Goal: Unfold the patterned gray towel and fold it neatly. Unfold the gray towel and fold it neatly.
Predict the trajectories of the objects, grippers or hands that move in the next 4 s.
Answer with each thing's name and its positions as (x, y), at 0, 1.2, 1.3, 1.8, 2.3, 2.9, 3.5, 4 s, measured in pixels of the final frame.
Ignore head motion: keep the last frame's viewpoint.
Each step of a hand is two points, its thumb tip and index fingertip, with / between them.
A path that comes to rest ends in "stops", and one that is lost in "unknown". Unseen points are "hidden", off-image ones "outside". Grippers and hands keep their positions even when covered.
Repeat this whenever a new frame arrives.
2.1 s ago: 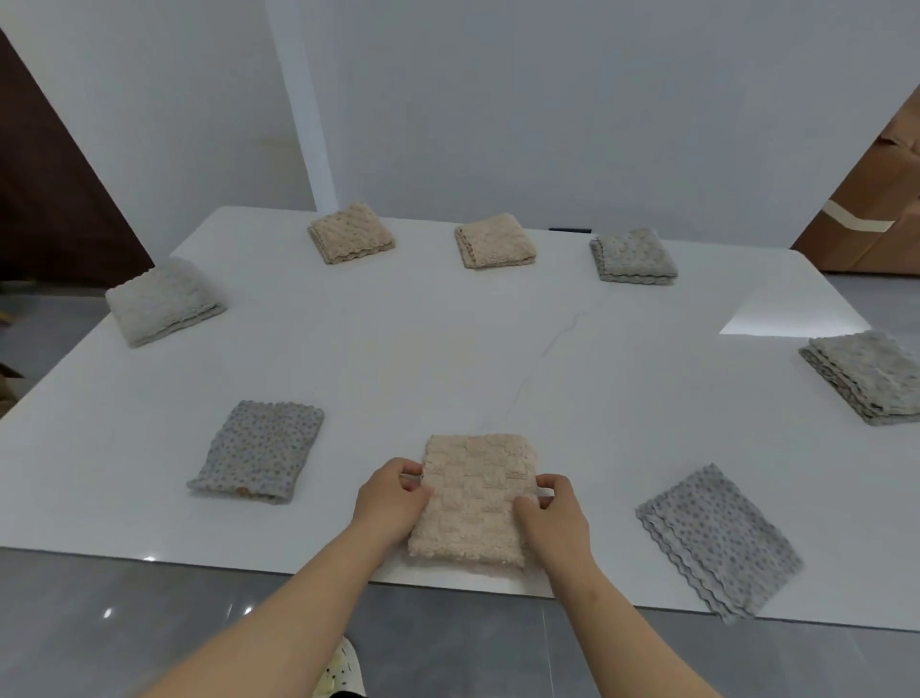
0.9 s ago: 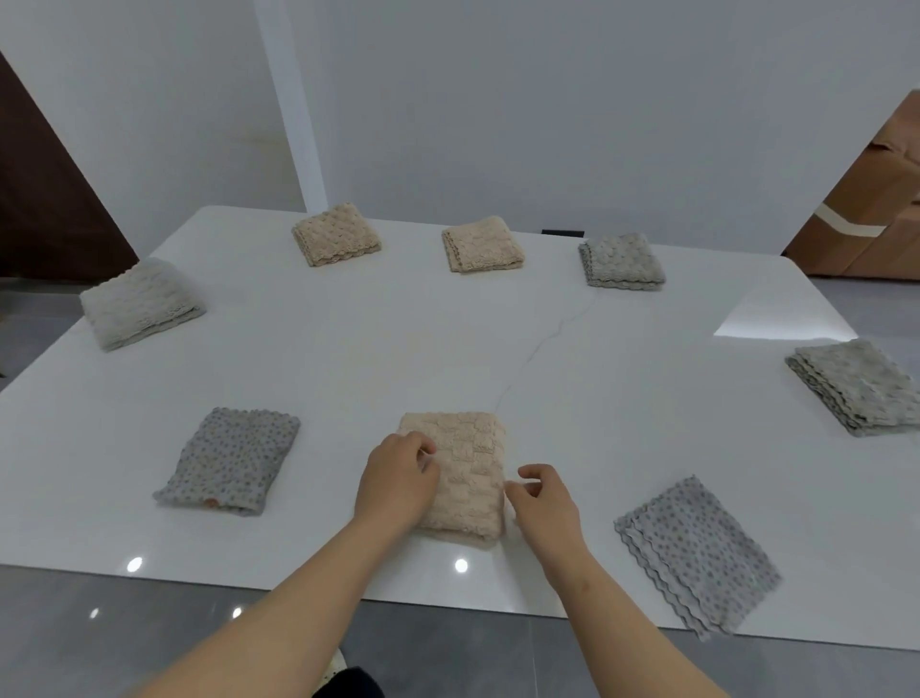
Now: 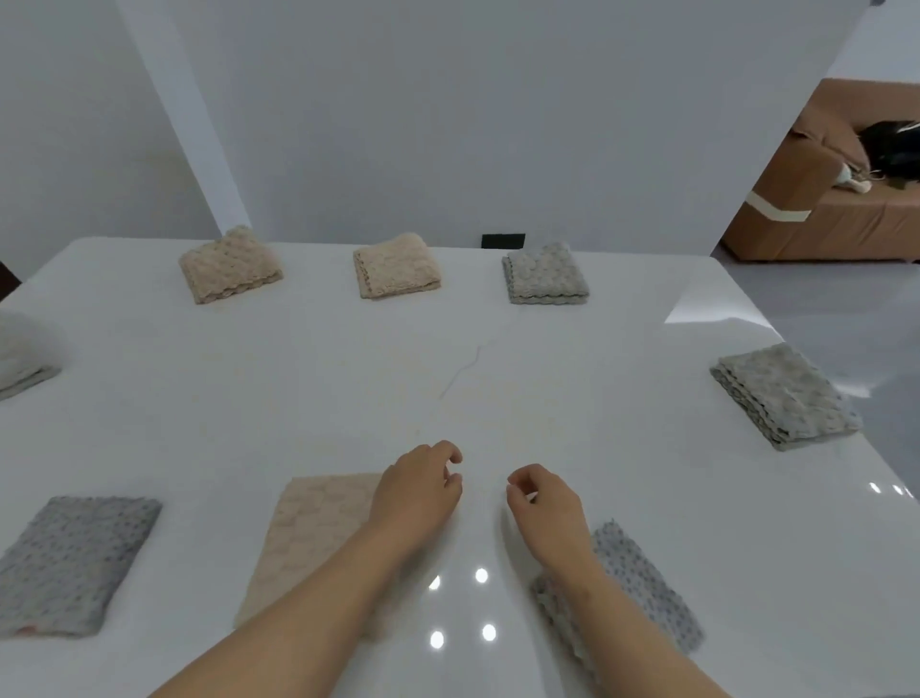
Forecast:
gray dotted towel: (627, 597) (582, 595) (578, 582) (561, 550) (565, 538) (562, 544) (515, 545) (515, 545)
left hand: (454, 461)/(461, 447) (569, 553)/(534, 579) (573, 562)/(543, 587) (537, 527)/(539, 544) (540, 517)/(545, 533) (529, 516)/(529, 522) (663, 502)/(650, 490) (802, 611)/(788, 575)
right hand: (517, 482)/(508, 481) (649, 563)/(662, 575) (647, 555)/(655, 566) (638, 534)/(636, 540) (639, 520)/(642, 530) (633, 521)/(635, 515) (713, 494)/(690, 471) (818, 521)/(778, 496)

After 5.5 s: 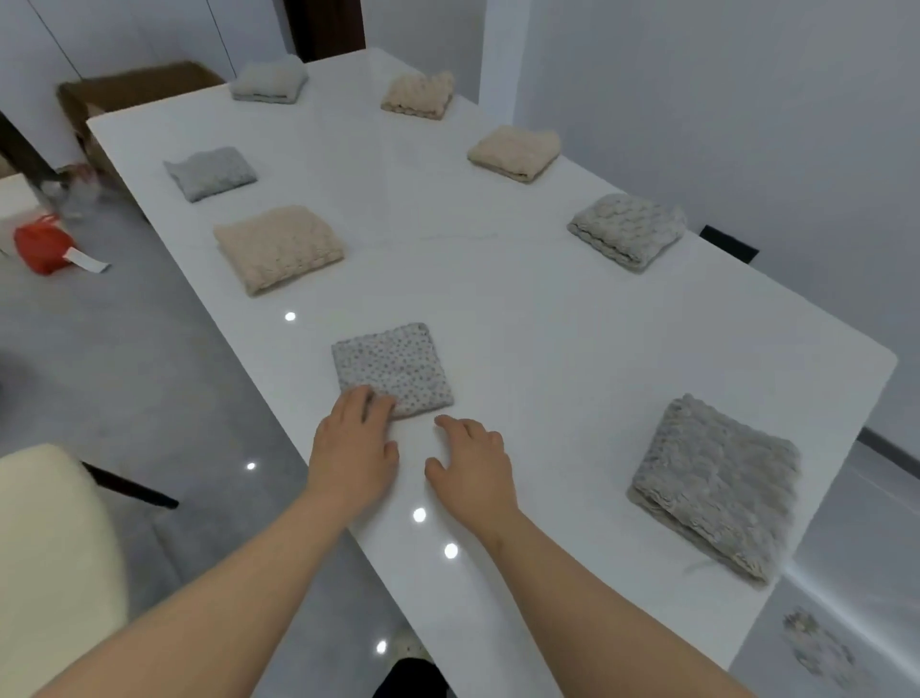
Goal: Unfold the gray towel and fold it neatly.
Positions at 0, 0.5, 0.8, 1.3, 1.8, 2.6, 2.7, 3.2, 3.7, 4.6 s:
gray dotted towel: (391, 371) (376, 374) (369, 371) stops
gray quilted towel: (717, 485) (717, 485) (717, 485) (722, 470) (715, 481) (668, 450) (676, 449) (671, 448) (668, 441) (659, 441)
left hand: (384, 448)/(383, 409) (360, 476)/(361, 430) (377, 449)/(376, 421) (625, 467)/(620, 438) (707, 478)/(674, 440) (657, 426)/(611, 414) (660, 430)/(615, 420) (662, 437)/(630, 435) (654, 439)/(663, 440) (648, 436)/(636, 437)
right hand: (431, 450)/(436, 405) (405, 421)/(414, 376) (420, 421)/(426, 377) (687, 483)/(666, 462) (798, 517)/(795, 474) (719, 404)/(701, 381) (724, 407)/(719, 389) (724, 412)/(703, 391) (714, 401)/(702, 383) (711, 402)/(692, 384)

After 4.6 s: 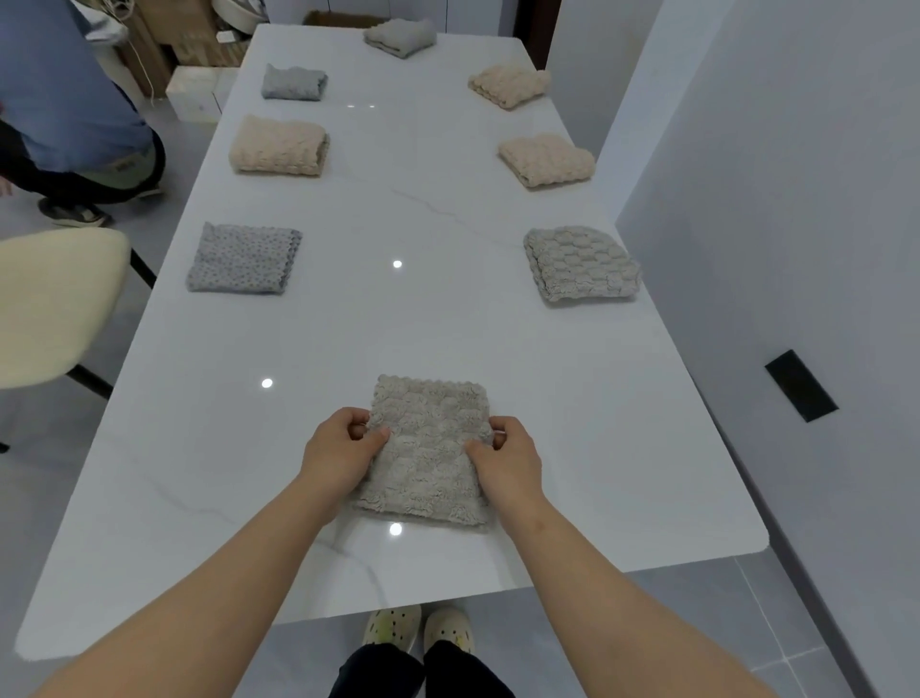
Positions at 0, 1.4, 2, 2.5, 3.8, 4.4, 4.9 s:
gray quilted towel: (427, 449) (413, 370) (423, 371) stops
left hand: (387, 421)/(377, 416) (364, 355)/(359, 352) (522, 358)/(524, 343) (801, 417)/(789, 398) (699, 278)/(686, 280) (604, 266)/(580, 267) (588, 269)/(558, 277)
right hand: (470, 433)/(481, 413) (461, 359)/(454, 331) (572, 380)/(575, 360) (855, 444)/(839, 423) (720, 269)/(699, 266) (615, 225)/(588, 221) (586, 243)/(558, 238)

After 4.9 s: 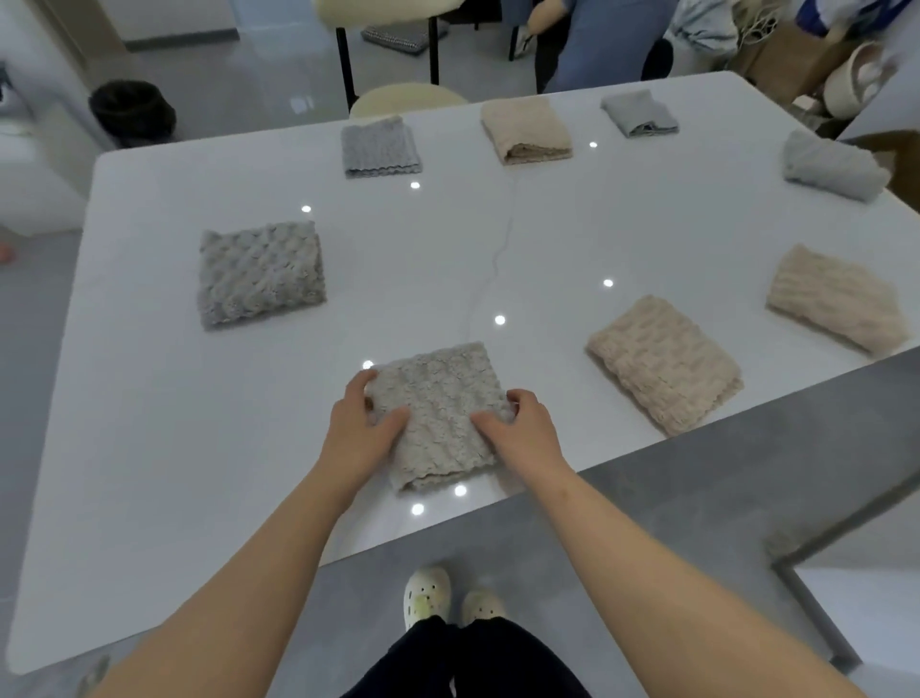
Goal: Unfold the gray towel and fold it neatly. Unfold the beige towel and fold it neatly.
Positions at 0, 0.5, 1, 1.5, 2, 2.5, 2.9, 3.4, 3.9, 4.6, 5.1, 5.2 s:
gray honeycomb towel: (440, 414) (449, 412) (455, 408) (464, 418) (469, 434) (449, 393) (447, 362) (447, 352) (445, 354) (443, 355) (437, 361) (444, 358)
left hand: (408, 406)/(387, 372) (417, 381)/(373, 351) (421, 387)/(402, 383) (456, 393)/(441, 315) (459, 396)/(430, 387) (403, 361)/(389, 371) (403, 355)/(415, 345) (439, 380)/(419, 330) (424, 373)/(414, 337) (438, 367)/(400, 314) (435, 385)/(392, 320) (438, 375)/(411, 301)
right hand: (470, 410)/(499, 390) (481, 407)/(495, 401) (482, 413)/(497, 408) (509, 392)/(499, 381) (513, 379)/(509, 353) (502, 369)/(509, 356) (490, 364)/(495, 320) (502, 354)/(476, 336) (487, 362)/(474, 338) (468, 362)/(461, 320) (459, 369)/(464, 315) (470, 367)/(472, 324)

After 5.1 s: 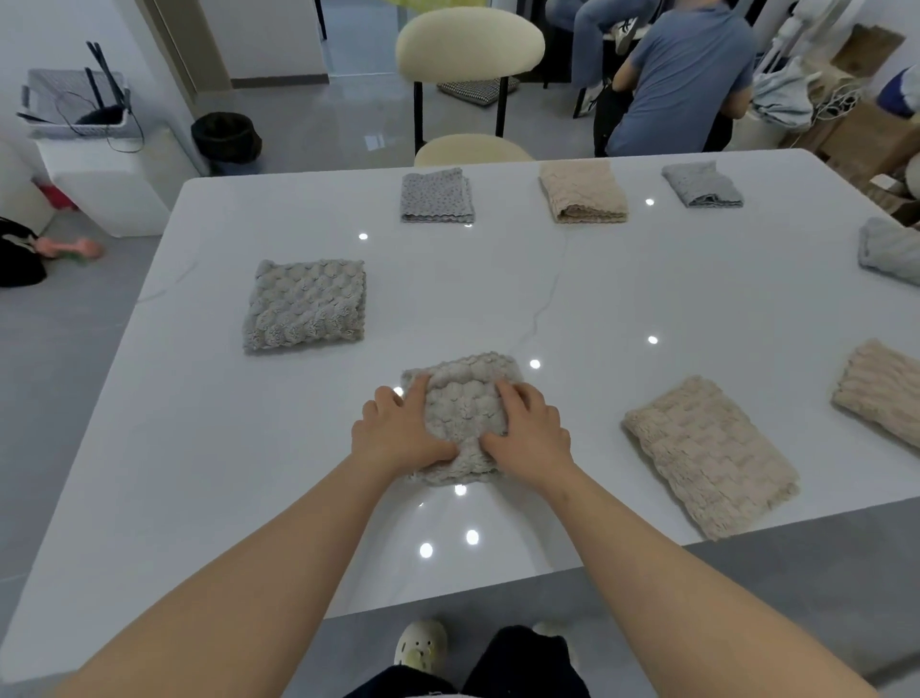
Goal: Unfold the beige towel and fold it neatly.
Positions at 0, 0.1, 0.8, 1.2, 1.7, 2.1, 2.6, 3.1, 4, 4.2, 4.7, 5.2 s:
gray honeycomb towel: (463, 414) (469, 413) (421, 415) stops
beige basket-weave towel: (709, 455) (709, 455) (696, 456) (691, 455) (691, 435) (683, 420) (672, 406) (656, 399) (627, 405) stops
beige quilted towel: (881, 390) (881, 390) (881, 390) (881, 390) (881, 390) (881, 390) (881, 390) (881, 390) (881, 390) (881, 390) (877, 416) (851, 419)
left hand: (457, 442)/(423, 369) (461, 433)/(444, 353) (679, 441)/(625, 407) (682, 436)/(644, 428) (694, 428)/(657, 397) (670, 419)/(647, 376) (661, 405)/(639, 373) (649, 401)/(624, 371) (803, 369)/(790, 337) (856, 378)/(834, 347) (882, 389)/(821, 355) (842, 371)/(818, 382)
right hand: (484, 429)/(497, 373) (495, 429)/(503, 383) (734, 425)/(720, 392) (737, 442)/(741, 401) (741, 427)/(739, 410) (746, 420)/(742, 379) (745, 401)/(729, 364) (735, 394)/(717, 359) (844, 369)/(817, 358) (898, 368)/(865, 361) outside/(917, 354) (919, 384)/(911, 379)

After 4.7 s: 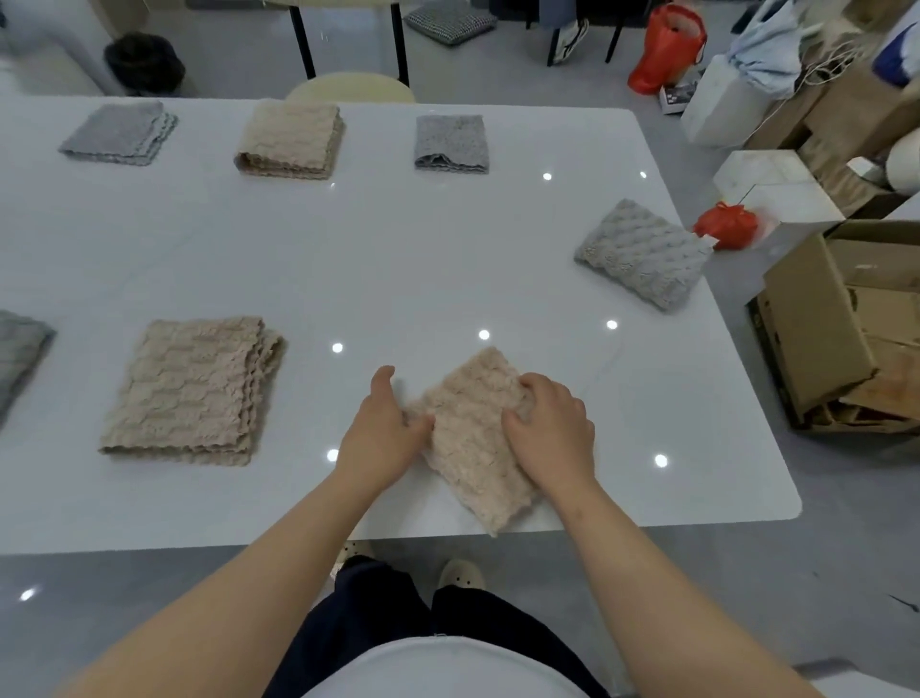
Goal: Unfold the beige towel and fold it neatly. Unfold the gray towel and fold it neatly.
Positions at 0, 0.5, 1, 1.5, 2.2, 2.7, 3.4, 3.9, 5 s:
beige quilted towel: (480, 438) (449, 436) (447, 427) (440, 391) (443, 387) (434, 392) stops
left hand: (430, 407)/(391, 358) (387, 381)/(364, 390) (395, 386)/(379, 366) (377, 349)/(395, 332) (401, 365)/(402, 336) (510, 380)/(519, 357) (621, 367)/(621, 349) (806, 389)/(799, 374) (651, 262)/(616, 250)
right hand: (512, 406)/(516, 371) (475, 407)/(498, 399) (476, 404)/(488, 406) (470, 368)/(484, 362) (493, 383)/(504, 374) (564, 404)/(566, 381) (660, 378)/(656, 362) (865, 382)/(841, 369) (696, 237)/(666, 220)

